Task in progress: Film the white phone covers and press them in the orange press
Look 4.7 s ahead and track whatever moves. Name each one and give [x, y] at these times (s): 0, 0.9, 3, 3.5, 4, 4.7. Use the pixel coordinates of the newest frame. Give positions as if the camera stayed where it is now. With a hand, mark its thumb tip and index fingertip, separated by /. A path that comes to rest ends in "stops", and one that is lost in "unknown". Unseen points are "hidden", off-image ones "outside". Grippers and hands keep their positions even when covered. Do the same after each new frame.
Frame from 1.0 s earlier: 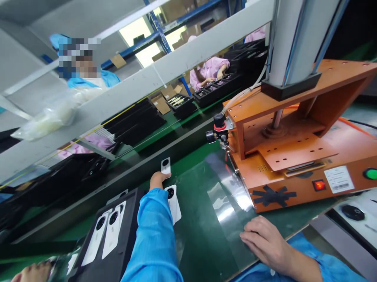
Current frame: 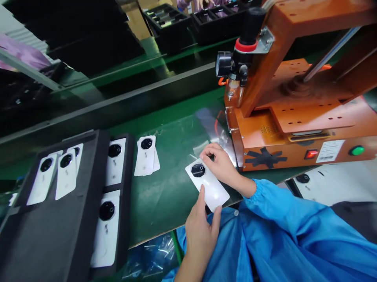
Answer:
white phone cover: [207, 184] [205, 180] [211, 184] [251, 184] [340, 186] outside
right hand: [203, 156]/[202, 160] [199, 164]/[201, 168] [219, 209]/[213, 193] unknown

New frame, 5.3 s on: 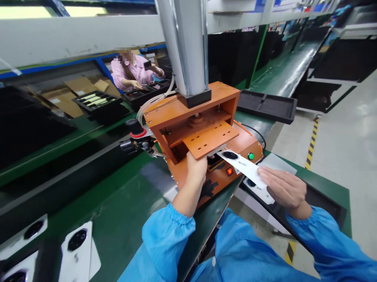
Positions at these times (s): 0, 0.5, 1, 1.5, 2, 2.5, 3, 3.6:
white phone cover: [243, 166] [210, 152] [211, 153] [217, 156] [217, 156] [217, 156] hidden hidden
white phone cover: [212, 154] [210, 227] [222, 216] [217, 204] [255, 213] [261, 189] [253, 189] [253, 189]
left hand: [210, 145]/[208, 145] [193, 233]/[196, 253] [205, 230]/[209, 233] [204, 218]/[206, 221] [243, 241]/[243, 225] [232, 267]/[237, 254] [143, 243]/[150, 240] [137, 200]/[137, 199]
right hand: [266, 183]/[257, 183] [221, 155]/[211, 153] [215, 169]/[211, 157] [258, 167]/[250, 157] [253, 215]/[248, 210] [259, 192]/[260, 185] [239, 213]/[234, 211] [163, 243]/[160, 243]

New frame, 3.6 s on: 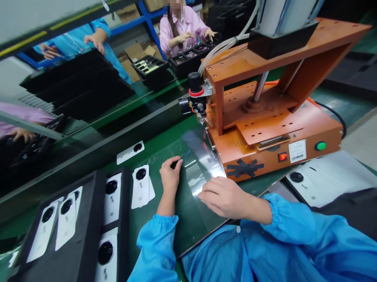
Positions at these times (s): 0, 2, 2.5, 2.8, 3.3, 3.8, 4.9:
white phone cover: [130, 152] [130, 152] [146, 141] [148, 141] [152, 142] [195, 204] [199, 204]
right hand: [205, 200]/[202, 200] [210, 203]/[210, 203] [210, 204]/[210, 206] [210, 203]/[209, 204] [209, 201]/[211, 203] [197, 180]/[199, 184] [191, 185]/[193, 188]

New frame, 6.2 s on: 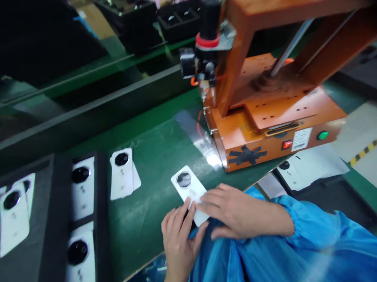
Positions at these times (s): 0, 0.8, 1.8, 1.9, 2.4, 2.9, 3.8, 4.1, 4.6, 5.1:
white phone cover: hidden [285, 126] [260, 197] [258, 203] [253, 176] [272, 198] [282, 174] hidden hidden hidden
white phone cover: [192, 193] [369, 170] [269, 116] [270, 118] [270, 127] stops
stack of white phone covers: [315, 164] [315, 164] [315, 164] [315, 164] [315, 164] [315, 164] [315, 167] [309, 169] stops
left hand: [201, 220]/[196, 204] [262, 141]/[252, 140] unknown
right hand: [208, 232]/[196, 208] outside [286, 121]/[272, 119] [285, 122]/[273, 119] [336, 152]/[338, 140] [345, 185]/[332, 171] [286, 183]/[293, 173] [294, 182]/[317, 179] [298, 190]/[305, 183] [292, 187]/[294, 178]

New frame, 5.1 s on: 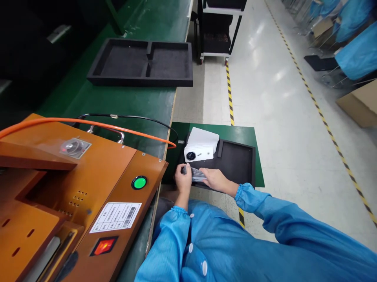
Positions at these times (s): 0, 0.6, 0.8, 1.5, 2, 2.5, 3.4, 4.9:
stack of white phone covers: [199, 161] [200, 150] [201, 149] [202, 144] [202, 142] [202, 144] [196, 147] hidden
left hand: [189, 164]/[185, 162] [188, 154]/[184, 151] [188, 146]/[185, 144] [192, 146]/[189, 143] [191, 146]/[188, 142] [192, 143]/[190, 140] [191, 167]/[187, 160] outside
right hand: [204, 179]/[200, 170] [202, 169]/[201, 162] [203, 167]/[202, 160] [203, 162]/[200, 151] [205, 156]/[216, 142] [206, 159]/[219, 144] [208, 161]/[217, 146] outside

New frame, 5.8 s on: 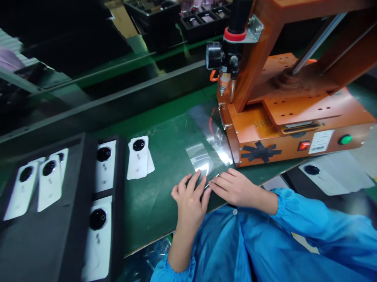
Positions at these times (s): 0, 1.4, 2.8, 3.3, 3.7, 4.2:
white phone cover: [138, 157] [138, 157] [142, 154] [180, 180] [201, 187] [199, 184]
left hand: [206, 189]/[207, 178] [202, 189]/[209, 176] [140, 146]/[133, 144] [167, 180]/[162, 167] [203, 204]/[189, 187] [212, 207]/[201, 191]
right hand: [217, 189]/[213, 185] [227, 196]/[221, 193] [226, 200]/[230, 205] [213, 184]/[216, 190] [196, 161]/[197, 164] [191, 171]/[192, 176]

